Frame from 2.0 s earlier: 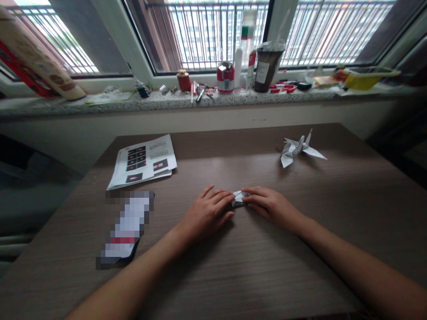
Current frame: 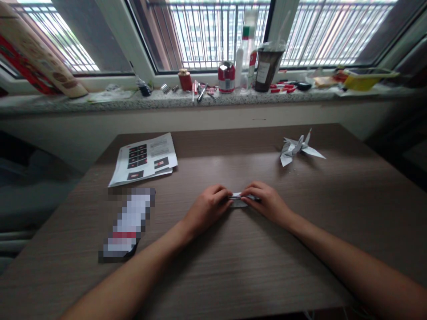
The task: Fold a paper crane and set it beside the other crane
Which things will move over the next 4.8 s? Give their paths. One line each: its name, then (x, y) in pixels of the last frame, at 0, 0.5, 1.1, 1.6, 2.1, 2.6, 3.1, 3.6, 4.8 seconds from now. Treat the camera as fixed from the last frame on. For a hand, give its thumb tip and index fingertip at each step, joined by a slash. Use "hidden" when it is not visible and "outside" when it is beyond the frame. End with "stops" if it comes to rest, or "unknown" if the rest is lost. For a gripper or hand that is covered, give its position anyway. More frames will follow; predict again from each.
left hand: (231, 201)/(233, 199) (231, 202)/(231, 204) (233, 204)/(233, 206) (230, 203)/(230, 204) (229, 202)/(230, 203) (224, 201)/(228, 201) (226, 200)/(230, 199) (227, 200)/(229, 200) (232, 215)/(242, 204)
right hand: (243, 199)/(242, 200) (242, 201)/(241, 202) (241, 204)/(239, 203) (245, 201)/(244, 203) (247, 199)/(248, 201) (248, 197)/(247, 198) (246, 201)/(242, 199) (247, 197)/(243, 197) (251, 195)/(240, 189)

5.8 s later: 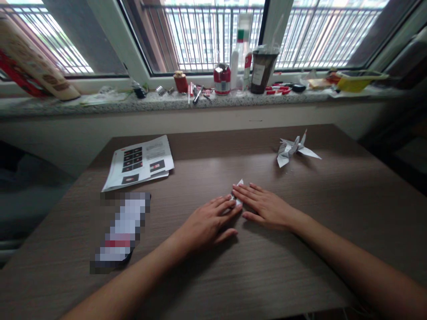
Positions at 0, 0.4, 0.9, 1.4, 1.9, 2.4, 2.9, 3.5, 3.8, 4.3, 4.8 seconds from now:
left hand: (236, 234)/(241, 208) (237, 235)/(244, 208) (236, 232)/(243, 208) (236, 227)/(242, 206) (235, 216)/(242, 205) (230, 204)/(232, 191) (231, 204)/(234, 195) (230, 204)/(233, 199) (229, 205)/(232, 201) (230, 205)/(233, 204) (232, 211)/(234, 206)
right hand: (242, 217)/(232, 193) (241, 206)/(233, 184) (242, 201)/(235, 180) (247, 193)/(239, 186) (244, 201)/(239, 190) (242, 201)/(236, 189) (241, 202)/(238, 189) (242, 202)/(242, 199) (243, 203)/(242, 200) (243, 209)/(239, 205) (246, 211)/(238, 205)

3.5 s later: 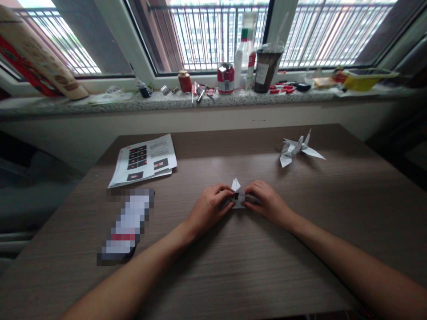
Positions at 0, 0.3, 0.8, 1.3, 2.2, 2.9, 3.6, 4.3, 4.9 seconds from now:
partly folded white printed paper: (238, 195) (238, 195) (238, 196) (238, 202) (238, 204) (238, 205) (239, 204) (237, 196) (235, 200)
left hand: (232, 203)/(235, 198) (231, 204)/(234, 200) (232, 204)/(235, 203) (234, 210)/(236, 205) (227, 214)/(238, 205) (228, 218)/(239, 205) (229, 219)/(240, 205) (228, 217)/(233, 205) (229, 210)/(230, 203)
right hand: (244, 202)/(244, 198) (245, 202)/(244, 199) (245, 208)/(241, 205) (248, 210)/(240, 205) (251, 213)/(237, 206) (253, 214)/(239, 205) (252, 216)/(238, 204) (249, 216)/(238, 206) (248, 208)/(240, 201)

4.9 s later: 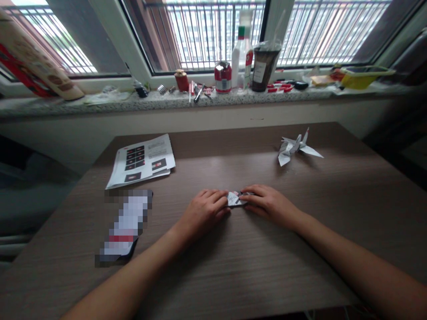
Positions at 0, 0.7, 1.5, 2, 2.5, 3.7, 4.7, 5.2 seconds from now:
partly folded white printed paper: (234, 199) (238, 198) (228, 192) (230, 199) (233, 202) stops
left hand: (228, 209)/(229, 203) (228, 204)/(230, 201) (222, 197)/(222, 194) (224, 200)/(224, 201) (228, 202)/(227, 201) (228, 203)/(230, 194) (228, 205)/(232, 202) (227, 212)/(235, 202)
right hand: (247, 207)/(239, 200) (249, 197)/(244, 196) (244, 206)/(232, 196) (243, 207)/(233, 200) (239, 206)/(237, 202) (240, 203)/(237, 192) (241, 206)/(236, 203) (247, 210)/(235, 205)

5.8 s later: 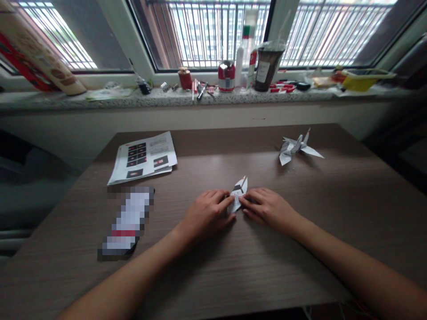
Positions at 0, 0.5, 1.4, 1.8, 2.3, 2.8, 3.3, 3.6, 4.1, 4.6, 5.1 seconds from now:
partly folded white printed paper: (237, 196) (240, 201) (240, 203) (240, 203) (241, 207) (241, 207) (241, 208) (242, 209) (241, 206) (240, 196) (243, 199)
left hand: (233, 216)/(236, 200) (229, 208)/(238, 203) (230, 198)/(230, 195) (232, 200)/(232, 196) (234, 200)/(234, 198) (234, 202)/(236, 199) (236, 201)/(236, 203) (236, 203)/(236, 206) (236, 200)/(234, 204) (235, 198)/(232, 201) (240, 206)/(239, 203)
right hand: (245, 212)/(238, 202) (244, 204)/(239, 194) (244, 203)/(242, 203) (244, 202)/(244, 203) (243, 202)/(242, 207) (243, 203)/(243, 207) (244, 206)/(241, 209) (244, 206)/(245, 211) (246, 198)/(243, 200) (242, 198)/(243, 202) (243, 201)/(248, 207)

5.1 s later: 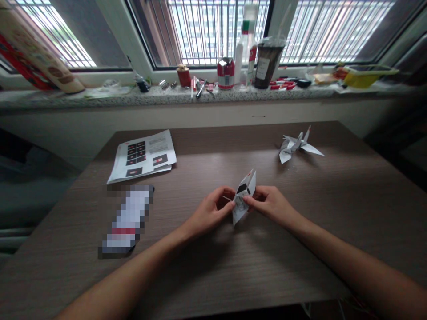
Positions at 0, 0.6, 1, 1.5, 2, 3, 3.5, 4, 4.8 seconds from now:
partly folded white printed paper: (242, 197) (240, 201) (240, 201) (239, 201) (239, 201) (240, 205) (242, 213) (247, 218) (251, 218)
left hand: (239, 204)/(239, 201) (238, 200)/(236, 203) (239, 201)/(235, 204) (238, 200)/(234, 203) (238, 199)/(234, 204) (233, 193)/(233, 195) (236, 197)/(233, 197) (233, 196)/(233, 193) (231, 198)/(230, 197)
right hand: (243, 199)/(247, 205) (243, 201)/(245, 210) (239, 203)/(240, 209) (241, 203)/(244, 212) (241, 201)/(243, 209) (241, 202)/(239, 200) (239, 204)/(240, 206) (238, 207)/(238, 209) (237, 206)/(237, 208)

